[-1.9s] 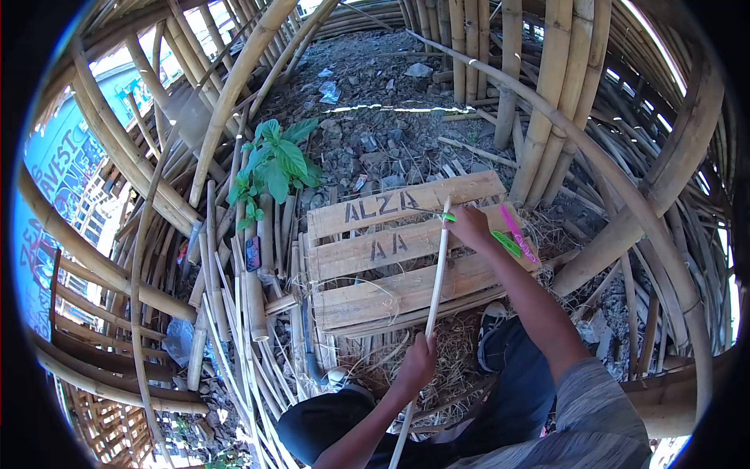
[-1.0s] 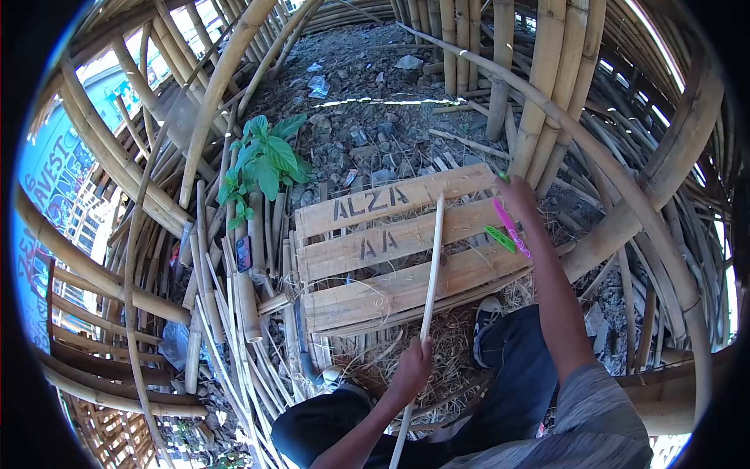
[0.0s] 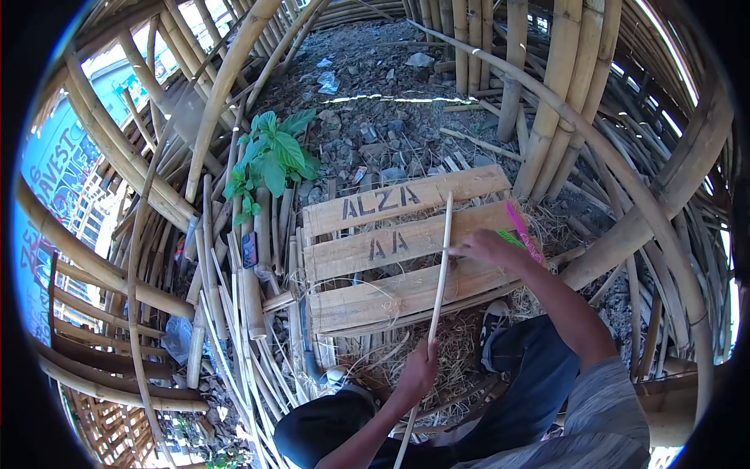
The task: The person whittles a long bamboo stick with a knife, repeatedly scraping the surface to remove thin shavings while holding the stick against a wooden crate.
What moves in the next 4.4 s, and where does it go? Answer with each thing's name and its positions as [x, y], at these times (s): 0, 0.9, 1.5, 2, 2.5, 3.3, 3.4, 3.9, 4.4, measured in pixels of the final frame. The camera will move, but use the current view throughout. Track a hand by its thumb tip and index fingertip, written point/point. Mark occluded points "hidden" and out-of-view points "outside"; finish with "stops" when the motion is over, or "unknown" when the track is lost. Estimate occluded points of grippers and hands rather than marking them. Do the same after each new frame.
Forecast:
green-handled knife: [448, 251] [446, 252] [449, 260] [442, 275] [459, 224] [448, 278] [465, 227] [461, 218] [452, 261]
right hand: [453, 249]/[477, 252] [457, 250]/[477, 251] [454, 269]/[472, 262] [449, 274]/[468, 268] [463, 228]/[484, 234] [457, 276]/[476, 271] [466, 240]/[483, 239] [466, 229]/[485, 232] [463, 262]/[480, 259]

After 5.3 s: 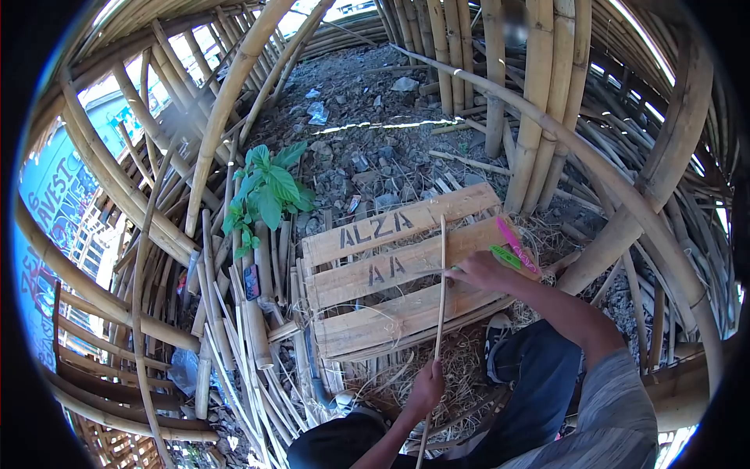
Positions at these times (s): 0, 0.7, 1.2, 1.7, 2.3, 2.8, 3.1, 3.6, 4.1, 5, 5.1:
green-handled knife: [446, 272] [456, 228] [450, 249] [442, 281] [452, 292] [446, 277] [456, 231] [444, 242] [448, 286] [453, 240] [452, 262]
right hand: [449, 268]/[469, 268] [454, 241]/[473, 243] [448, 257]/[468, 254] [447, 283]/[466, 278] [455, 287]/[476, 284] [454, 274]/[474, 271] [455, 238]/[475, 239] [449, 241]/[466, 240] [453, 284]/[473, 278] [454, 243]/[470, 242] [453, 264]/[469, 261]

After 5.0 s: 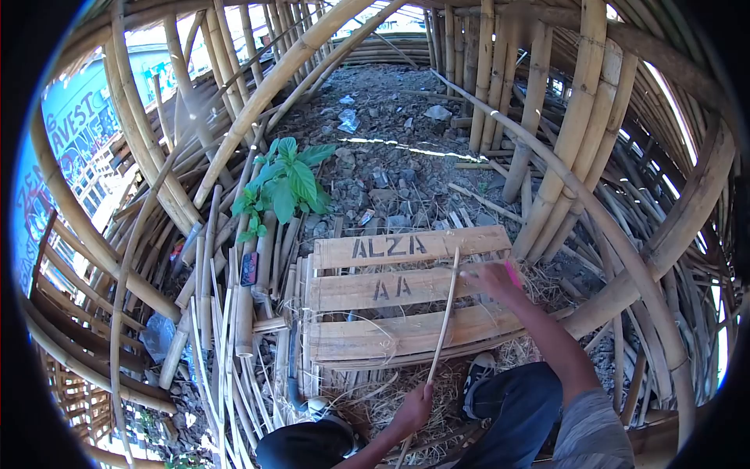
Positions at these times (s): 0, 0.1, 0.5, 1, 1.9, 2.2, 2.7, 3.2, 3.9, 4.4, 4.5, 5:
long thin bamboo stick: [438, 351] [438, 351] [437, 359] [431, 362] [435, 360] [450, 358] [421, 373] [318, 220] [287, 239] [354, 220] [369, 217] [412, 231]
green-handled knife: [462, 273] [456, 294] [461, 273] [461, 263] [480, 262] [494, 266] [445, 303] [514, 245] [447, 349] [432, 372] [432, 375] [445, 354]
left hand: [429, 383]/[427, 396] [431, 383]/[428, 396] [430, 384]/[427, 398] [426, 386]/[424, 403] [420, 380]/[430, 397] [434, 382]/[451, 394] [420, 377]/[419, 381] [447, 398]/[448, 393] [453, 399]/[444, 375] [443, 420]/[438, 413] stops
right hand: [463, 276]/[477, 278] [458, 296]/[472, 296] [460, 274]/[474, 274] [465, 266]/[482, 272] [479, 271]/[488, 282] [487, 286]/[494, 280] [461, 322]/[462, 310] [497, 271]/[513, 258] [430, 365]/[438, 362] [412, 385]/[415, 387] [414, 387]/[416, 390] [426, 361]/[428, 370]

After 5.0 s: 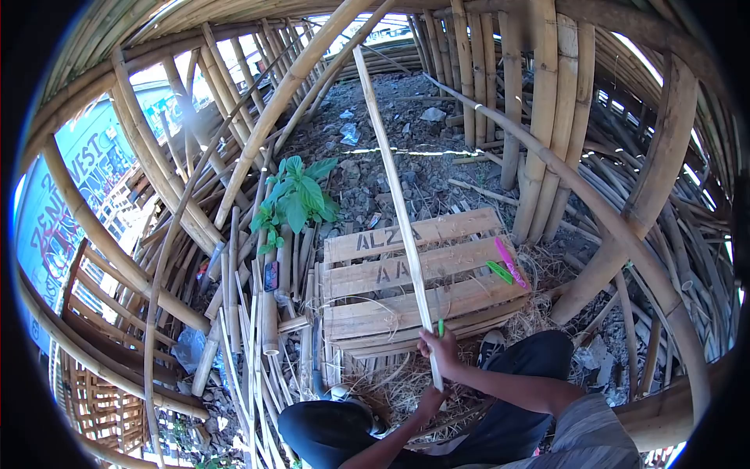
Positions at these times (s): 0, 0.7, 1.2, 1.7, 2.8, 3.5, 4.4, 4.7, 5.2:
long thin bamboo stick: [403, 220] [423, 259] [426, 264] [428, 263] [414, 253] [413, 249] stops
green-handled knife: [441, 322] [463, 282] [443, 296] [440, 295] [429, 284] [410, 297] [409, 302] [419, 285] [417, 301]
left hand: [449, 390]/[449, 388] [442, 364]/[442, 364] [444, 365]/[437, 367] [437, 370]/[434, 367] [428, 336]/[421, 327] [412, 334]/[409, 337] [409, 331]/[411, 331] [405, 326]/[409, 326] [399, 327]/[404, 325]
right hand: [423, 331]/[427, 339] [453, 283]/[450, 286] [433, 314]/[439, 308] [425, 314]/[430, 306] [429, 284]/[445, 296] [416, 301]/[433, 317] [418, 296]/[423, 318] [427, 285]/[425, 305] [427, 312]/[436, 311]

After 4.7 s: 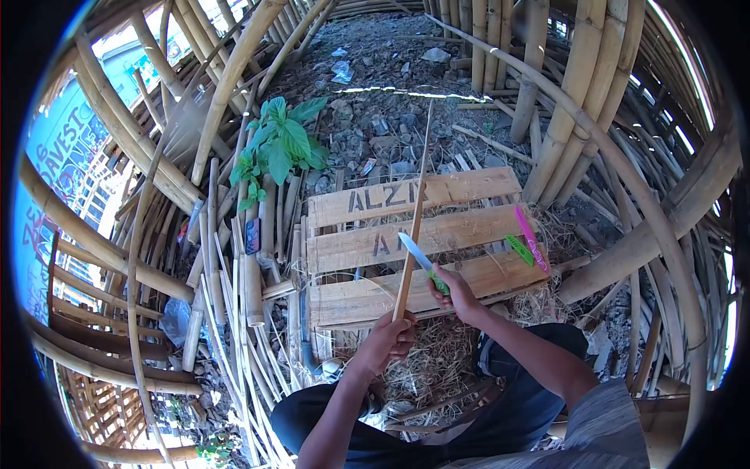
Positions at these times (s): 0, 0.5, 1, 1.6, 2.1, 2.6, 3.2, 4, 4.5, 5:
green-handled knife: [427, 265] [424, 285] [421, 274] [399, 307] [397, 311] [409, 271] [408, 277] [403, 294] [441, 238] [416, 262]
left hand: [409, 322]/[415, 321] [402, 322]/[408, 320] [417, 323]/[415, 327] [414, 321]/[407, 328] [406, 322]/[401, 326] [409, 319]/[399, 325] [409, 325]/[400, 333] [407, 331]/[400, 340] stops
right hand: [436, 266]/[433, 290] [435, 300]/[445, 297] [431, 286]/[441, 298] [411, 313]/[418, 322] [407, 320]/[420, 331] [416, 283]/[426, 283] [418, 293]/[433, 295] [415, 300]/[429, 296] [445, 245]/[461, 249] [423, 282]/[439, 290]

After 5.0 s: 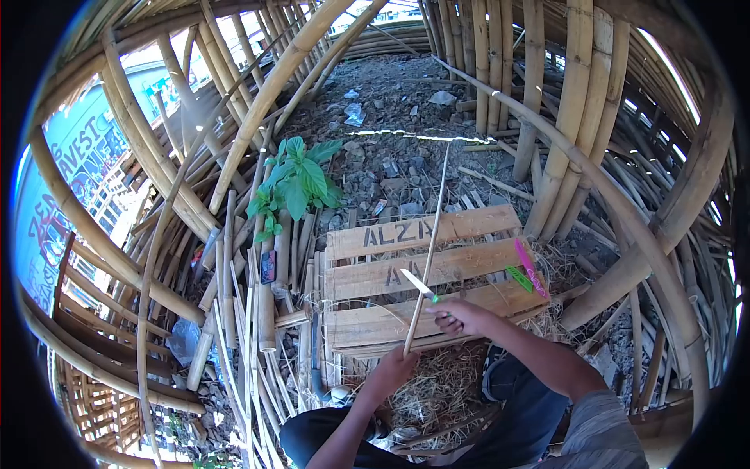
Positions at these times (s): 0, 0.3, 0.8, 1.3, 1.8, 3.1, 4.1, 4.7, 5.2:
long thin bamboo stick: [431, 250] [434, 245] [434, 245] [433, 248] [436, 246] [446, 255] [450, 255] [448, 246] [447, 252]
green-handled knife: [425, 290] [437, 297] [427, 311] [422, 309] [436, 289] [478, 243] [447, 305] [439, 305] [466, 273]
left hand: [417, 351]/[411, 363] [419, 347]/[408, 355] [421, 347]/[408, 354] [418, 349]/[406, 355] [420, 351]/[411, 360] [420, 360]/[406, 368] [438, 354]/[439, 369] [423, 343]/[422, 362] [426, 347]/[421, 365]
right hand: [431, 307]/[445, 314] [432, 309]/[448, 316] [433, 319]/[446, 320] [435, 314]/[443, 314] [450, 296]/[458, 298] [483, 252]/[490, 250] [440, 312]/[447, 322] [445, 319]/[456, 319] [467, 284]/[478, 289]

